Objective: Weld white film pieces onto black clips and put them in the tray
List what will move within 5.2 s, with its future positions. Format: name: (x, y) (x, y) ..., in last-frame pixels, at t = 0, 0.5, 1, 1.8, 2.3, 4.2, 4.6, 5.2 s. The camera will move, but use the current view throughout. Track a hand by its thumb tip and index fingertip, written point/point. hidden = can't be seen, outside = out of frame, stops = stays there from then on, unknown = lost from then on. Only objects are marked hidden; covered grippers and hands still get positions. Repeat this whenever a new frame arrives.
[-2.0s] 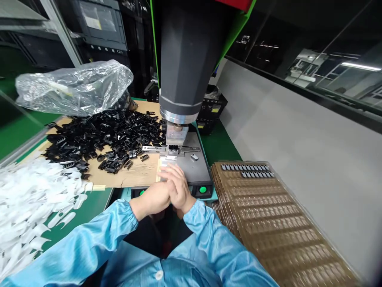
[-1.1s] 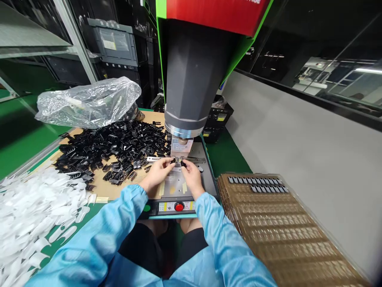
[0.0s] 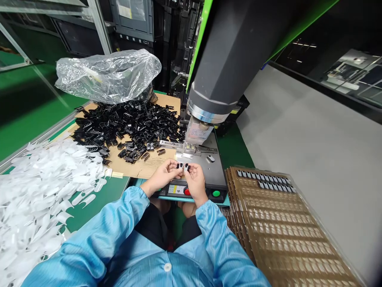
black clip with white film: (180, 166) (176, 164) (179, 165) (253, 169) (261, 186) hidden hidden (259, 184)
black clip with white film: (187, 167) (191, 167) (193, 169) (258, 178) hidden hidden hidden (254, 183)
white film piece: hidden hidden hidden hidden hidden (181, 155) (184, 152) (189, 146)
white film piece: hidden hidden hidden hidden hidden (188, 156) (190, 153) (193, 147)
left hand: (182, 169)/(179, 166) (174, 163)/(178, 160) (176, 164)/(178, 160) (178, 169)/(176, 171) (177, 169)/(175, 171) (181, 167)/(182, 166) (181, 159)/(180, 159) (189, 147)/(190, 148)
right hand: (185, 170)/(188, 165) (193, 167)/(191, 161) (193, 169)/(193, 164) (247, 174)/(250, 171) (258, 189)/(263, 188) (190, 159)/(188, 156) unknown

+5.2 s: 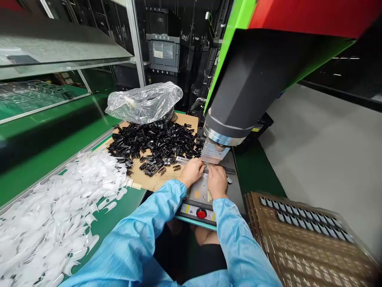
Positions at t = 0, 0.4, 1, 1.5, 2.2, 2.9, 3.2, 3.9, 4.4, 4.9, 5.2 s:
black plastic clip: hidden hidden hidden hidden (168, 173) (204, 165) stops
black plastic clip: hidden hidden hidden (175, 166) (182, 178) (210, 167) (208, 168) (211, 165) stops
left hand: (204, 166)/(205, 167) (205, 173)/(206, 169) (190, 176)/(191, 170) (165, 169)/(165, 169) (170, 174)/(172, 172) (203, 167)/(203, 164) (204, 172)/(205, 165) (173, 206)/(182, 182) (173, 208)/(183, 183) (175, 208)/(182, 183) (180, 204)/(183, 184)
right hand: (212, 170)/(209, 165) (207, 173)/(206, 163) (206, 174)/(205, 166) (176, 167)/(176, 163) (184, 181)/(183, 182) (210, 170)/(209, 164) (208, 173)/(208, 163) (235, 216)/(234, 199) (237, 217)/(234, 198) (233, 213)/(234, 198) (232, 207)/(233, 198)

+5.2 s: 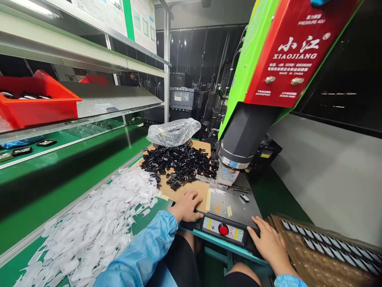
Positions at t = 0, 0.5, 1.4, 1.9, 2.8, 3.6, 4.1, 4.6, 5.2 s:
black plastic clip: (221, 182) (221, 182) (223, 212) (229, 233) (224, 231) (228, 234) (266, 222) (299, 244) (295, 241)
black plastic clip: (226, 184) (226, 184) (232, 217) (235, 237) (241, 243) (239, 245) (274, 229) hidden hidden
left hand: (203, 218)/(202, 201) (211, 185)/(209, 175) (225, 218)/(223, 213) (231, 244)/(228, 233) (223, 230)/(224, 227) (224, 234)/(224, 226) (207, 206)/(201, 201) (195, 199)/(190, 196) (194, 199)/(191, 197)
right hand: (251, 227)/(251, 219) (229, 188)/(233, 181) (230, 221)/(230, 215) (234, 243)/(235, 231) (244, 243)/(243, 231) (232, 248)/(233, 236) (266, 228)/(266, 222) (299, 249)/(304, 247) (293, 243)/(296, 237)

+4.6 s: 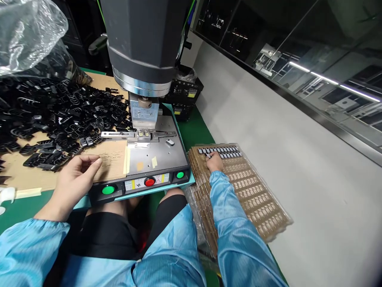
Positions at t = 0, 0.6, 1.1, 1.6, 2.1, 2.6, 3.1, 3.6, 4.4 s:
white film piece: hidden hidden hidden (131, 144) (134, 143) (137, 133) hidden hidden hidden
white film piece: hidden hidden hidden (144, 144) (143, 143) (150, 134) hidden hidden hidden
left hand: (104, 161)/(99, 158) (103, 161)/(101, 159) (105, 161)/(102, 159) (121, 155)/(121, 152) (129, 146)/(129, 149) (134, 135)/(137, 137) (144, 137)/(144, 135) (145, 141)/(145, 138) (67, 159)/(65, 152)
right hand: (208, 158)/(210, 156) (205, 157)/(207, 152) (201, 155)/(202, 151) (150, 149)/(147, 144) (149, 144)/(147, 145) (155, 138)/(150, 134) (153, 139)/(145, 130) (151, 141)/(144, 130) (154, 143)/(147, 128)

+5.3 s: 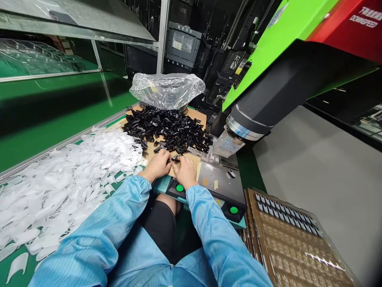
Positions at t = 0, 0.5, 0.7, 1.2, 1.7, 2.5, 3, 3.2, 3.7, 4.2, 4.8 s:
black plastic clip: (175, 159) (180, 159) (178, 160) (187, 163) (221, 162) (219, 160) (219, 160) (219, 160) (219, 160) (219, 160) hidden
black plastic clip: hidden (175, 161) (172, 157) (180, 163) (185, 165) (193, 167) (208, 161) (213, 159) (215, 158) (215, 158) hidden
left hand: (170, 163)/(171, 160) (173, 164)/(177, 160) (173, 161)/(175, 153) (179, 166)/(185, 161) (187, 175)/(194, 174) (191, 169)/(192, 168) (207, 162)/(207, 159) (214, 161)/(214, 158) (212, 166)/(214, 157) (179, 188)/(191, 175) (181, 188)/(191, 174)
right hand: (174, 165)/(178, 160) (181, 164)/(182, 161) (177, 163)/(180, 158) (189, 166)/(188, 163) (221, 165)/(220, 160) (218, 167)/(218, 158) (218, 168)/(217, 158) (218, 168)/(217, 158) (222, 169)/(223, 161) (231, 192)/(230, 188) (233, 193)/(230, 190)

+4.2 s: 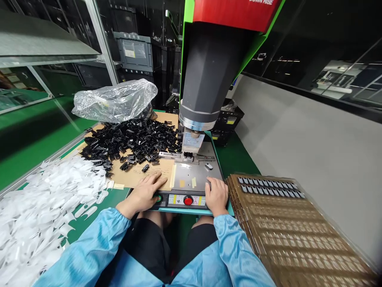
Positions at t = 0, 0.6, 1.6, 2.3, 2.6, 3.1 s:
black plastic clip: (190, 155) hidden hidden (191, 154) (190, 166) (185, 173)
black plastic clip: (186, 155) hidden hidden (185, 153) (182, 164) (181, 172)
left hand: (156, 197)/(165, 179) (157, 196)/(166, 178) (166, 180)/(169, 176) (188, 156)/(189, 153) (184, 168)/(183, 164) (183, 177)/(181, 172)
right hand: (208, 184)/(207, 180) (210, 184)/(207, 181) (210, 177)/(206, 178) (190, 155)/(191, 155) (190, 168)/(191, 163) (184, 178)/(185, 171)

